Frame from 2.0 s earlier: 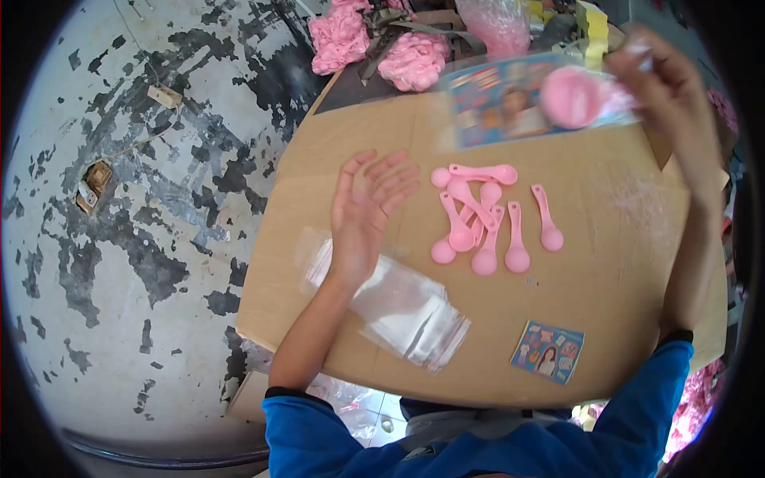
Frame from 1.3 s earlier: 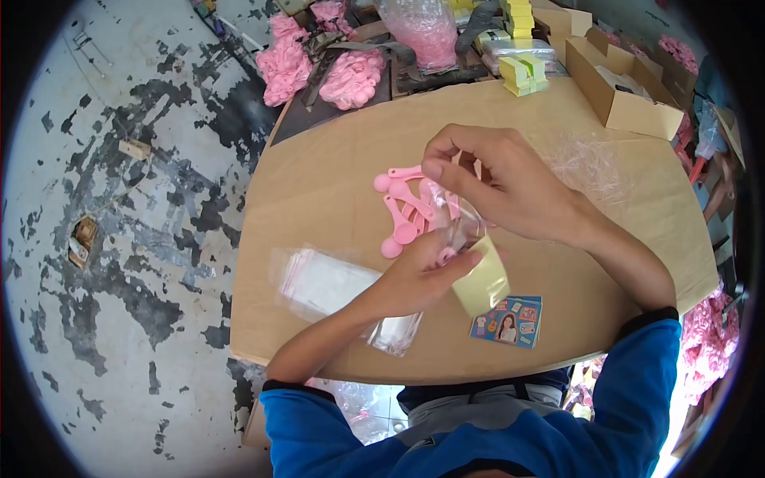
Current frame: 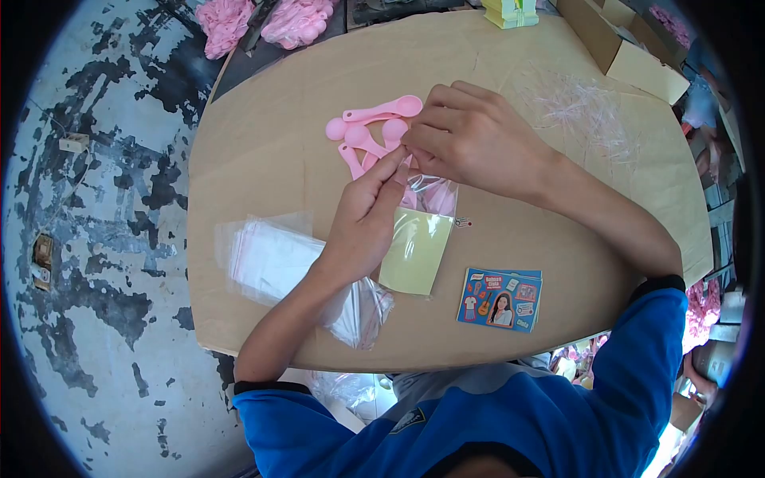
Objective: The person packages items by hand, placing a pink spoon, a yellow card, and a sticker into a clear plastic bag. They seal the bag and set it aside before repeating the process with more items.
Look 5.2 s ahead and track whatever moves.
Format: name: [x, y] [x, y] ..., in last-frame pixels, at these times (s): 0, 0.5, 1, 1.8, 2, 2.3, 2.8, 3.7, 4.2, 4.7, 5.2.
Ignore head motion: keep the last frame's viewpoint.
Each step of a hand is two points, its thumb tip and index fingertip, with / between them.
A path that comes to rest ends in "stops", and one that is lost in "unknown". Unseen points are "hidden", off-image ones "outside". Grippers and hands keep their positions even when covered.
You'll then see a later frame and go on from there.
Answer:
clear bag packed with card and pink spoon: [420, 233] [423, 208] [435, 182] [421, 211] [423, 212] [429, 198] [433, 211] [436, 210] [465, 178] [400, 56] [386, 61]
left hand: [401, 173]/[406, 147] [383, 148]/[407, 127] [390, 143]/[420, 150] [391, 154]/[403, 135] [393, 156]/[406, 139] [401, 158]/[415, 143] [390, 162]/[413, 157] [412, 183]/[406, 185] [427, 194]/[411, 160] [463, 277]/[444, 276] [468, 289]/[453, 279]
right hand: [425, 164]/[424, 142] [637, 50]/[645, 65] [467, 126]/[457, 115] [429, 170]/[407, 153] [430, 175]/[406, 163] [437, 155]/[419, 154] [461, 155]/[437, 159] [464, 148]/[453, 159] [446, 156]/[436, 154] [391, 37]/[409, 48] [397, 73]/[396, 69]

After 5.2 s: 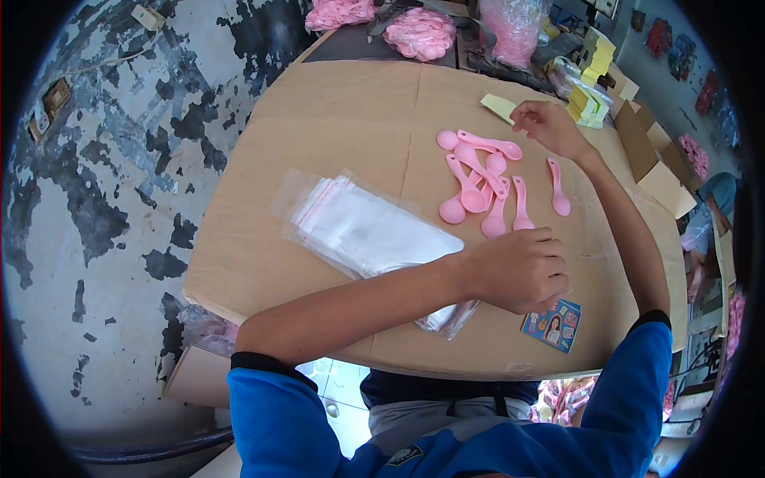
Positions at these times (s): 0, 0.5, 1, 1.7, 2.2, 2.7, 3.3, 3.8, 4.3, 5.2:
clear bag packed with card and pink spoon: [501, 109] [499, 104] [355, 153] stops
clear plastic bag: hidden hidden [360, 233] [402, 181] [527, 172] [482, 134] [472, 119] [487, 130] [494, 144] [486, 138]
blue sticker card with yellow back: [552, 324] [552, 324] [552, 324] [552, 324] [552, 324] [547, 316] [549, 204] [527, 206] [509, 158] [472, 131]
left hand: [553, 295]/[544, 285] [547, 303]/[542, 289] [539, 303]/[534, 290] [580, 299]/[597, 264] [522, 209]/[524, 199] [499, 141]/[485, 134] [510, 153]/[506, 151] [531, 168]/[522, 153] [546, 171]/[542, 147] [506, 132]/[492, 110]
right hand: [518, 122]/[513, 119] [495, 118]/[502, 99] [406, 214]/[407, 186] [464, 176]/[454, 170] [563, 173]/[561, 173] [562, 325]/[564, 292] [563, 209]/[554, 215] [545, 210]/[532, 214] [535, 184]/[523, 187] [537, 172]/[549, 172]

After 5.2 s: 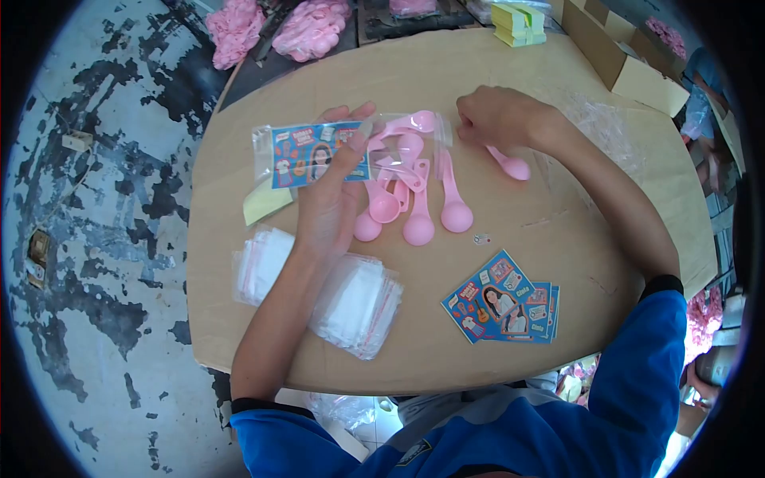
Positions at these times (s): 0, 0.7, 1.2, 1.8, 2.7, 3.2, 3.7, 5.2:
clear plastic bag: [341, 151] [305, 144] [319, 144] [471, 56] [437, 203] [433, 232] [432, 240] [443, 218]
blue sticker card with yellow back: [318, 154] [293, 150] [296, 154] [447, 71] [442, 229] [432, 254] [432, 260] [443, 233]
pink plastic spoon: [506, 161] [414, 86] [338, 133] [444, 72] [416, 189] [414, 204] [421, 207] [429, 181]
left hand: [356, 133]/[345, 107] [306, 123]/[307, 107] [314, 124]/[314, 110] [307, 125]/[338, 118] [403, 154]/[428, 135] [409, 177]/[421, 143] [418, 177]/[432, 142] [411, 160]/[436, 158]
right hand: [462, 134]/[482, 125] [440, 39]/[441, 46] [400, 114]/[399, 118] [442, 31]/[440, 34] [407, 111]/[401, 102] [420, 155]/[413, 137] [421, 140]/[429, 125] [453, 185]/[432, 171]

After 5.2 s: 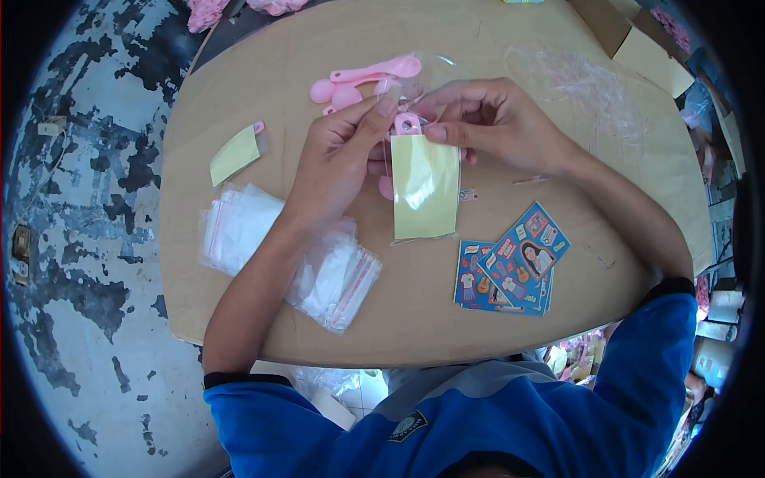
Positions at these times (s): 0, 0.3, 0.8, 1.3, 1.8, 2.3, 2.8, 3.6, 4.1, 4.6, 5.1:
clear plastic bag: [424, 170] [428, 171] [431, 187] [436, 198] [439, 193] [305, 96] [210, 171] stops
blue sticker card with yellow back: [424, 186] [428, 185] [431, 196] [436, 207] [439, 204] [305, 102] [207, 170] stops
pink plastic spoon: [408, 125] [414, 124] [411, 142] [418, 150] [415, 145] [283, 43] [230, 177] stops
clear plastic bag: hidden hidden hidden hidden hidden [238, 246] [238, 251] [244, 207] [416, 134] [347, 79] [366, 96]
blue sticker card with yellow back: [525, 252] [525, 252] [525, 252] [525, 252] [525, 252] [525, 252] [525, 252] [525, 252] [525, 252] [519, 257] [469, 120]
left hand: [386, 99]/[416, 101] [405, 119]/[415, 99] [390, 131]/[417, 119] [390, 135]/[412, 133] [422, 176]/[413, 138] [445, 248]/[429, 241] [448, 259]/[436, 262] [463, 259]/[443, 257] [395, 119]/[413, 116] [360, 92]/[383, 72] [367, 95]/[375, 76]
right hand: [436, 129]/[412, 115] [443, 119]/[422, 113] [463, 122]/[444, 127] [472, 124]/[458, 130] [457, 127]/[449, 121] [273, 61]/[280, 66] [295, 240]/[313, 216] [293, 159]/[294, 157] [435, 103]/[412, 75] [532, 248]/[520, 219] [484, 117]/[469, 128]

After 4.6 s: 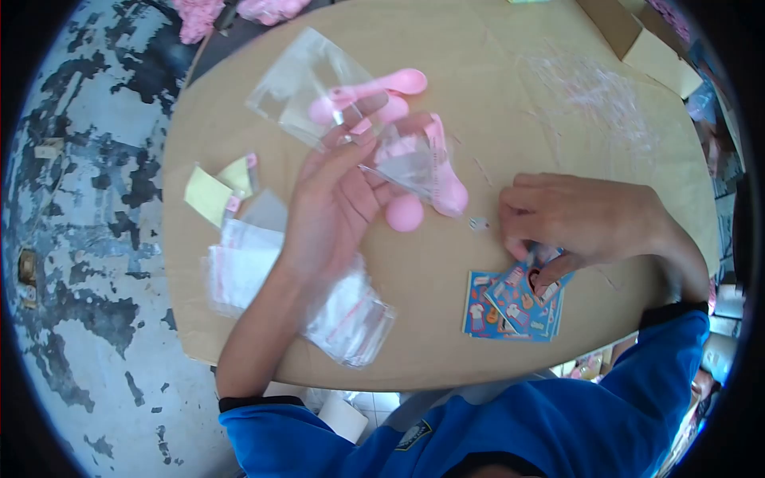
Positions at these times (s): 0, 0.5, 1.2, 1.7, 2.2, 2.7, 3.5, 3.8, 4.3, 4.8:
clear plastic bag: [347, 114] [369, 130] [340, 133] [333, 126] [346, 127] [387, 164] [323, 166] [294, 152] [302, 133] [302, 141]
blue sticker card with yellow back: [530, 284] [480, 145] [468, 151] [466, 129] [447, 149] [414, 163] [355, 153] [290, 156] [285, 151] [299, 148]
pink plastic spoon: [446, 177] [446, 177] [446, 177] [446, 177] [446, 177] [446, 177] [446, 177] [446, 177] [448, 88] [411, 103]
left hand: [361, 127]/[386, 96] [370, 128]/[377, 99] [354, 120]/[354, 102] [336, 118]/[344, 105] [372, 124]/[365, 97] [433, 180]/[429, 128] [392, 156]/[377, 102] [358, 131]/[331, 94] [341, 120]/[313, 86] [329, 117]/[334, 80]
right hand: [542, 279]/[531, 250] [497, 144]/[480, 154] [489, 164]/[473, 164] [481, 146]/[467, 147] [471, 174]/[457, 176] [460, 187]/[442, 187] [397, 147]/[390, 150] [455, 146]/[431, 132] [488, 79]/[480, 76] [446, 94]/[435, 89]

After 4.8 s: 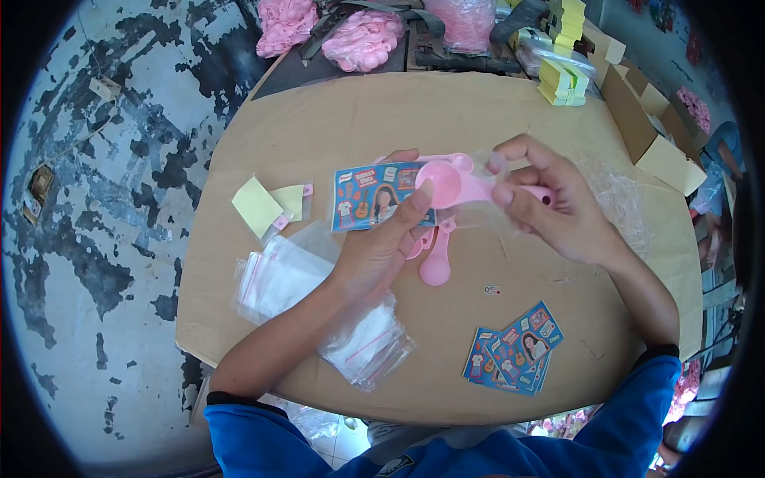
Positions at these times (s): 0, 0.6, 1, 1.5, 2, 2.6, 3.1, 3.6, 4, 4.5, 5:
clear plastic bag: [406, 195] [528, 224] [485, 273] [466, 274] [457, 303] [462, 262] [452, 251] [453, 265] [465, 249] [473, 267] [487, 271]
blue sticker card with yellow back: [382, 196] [517, 234] [485, 298] [464, 303] [450, 324] [458, 293] [453, 275] [454, 279] [463, 271] [471, 276] [486, 279]
pink plastic spoon: [472, 188] [517, 234] [472, 249] [457, 253] [456, 275] [452, 243] [446, 226] [447, 229] [453, 224] [460, 232] [465, 239]
left hand: [421, 183]/[417, 152] [469, 238]/[456, 180] [476, 268]/[490, 234] [443, 219]/[456, 204] [451, 244]/[459, 229] [447, 210]/[460, 206] [434, 199]/[450, 198] [434, 199]/[456, 215] [449, 209]/[464, 199] [443, 224]/[467, 218] [456, 230]/[460, 235]
right hand: [500, 188]/[491, 182] [555, 199]/[554, 187] [505, 198]/[493, 155] [496, 195]/[491, 173] [484, 229]/[483, 210] [570, 125]/[564, 113] [471, 222]/[459, 215] [466, 226]/[449, 214] [484, 208]/[469, 200] [508, 229]/[485, 231] [512, 225]/[495, 235]

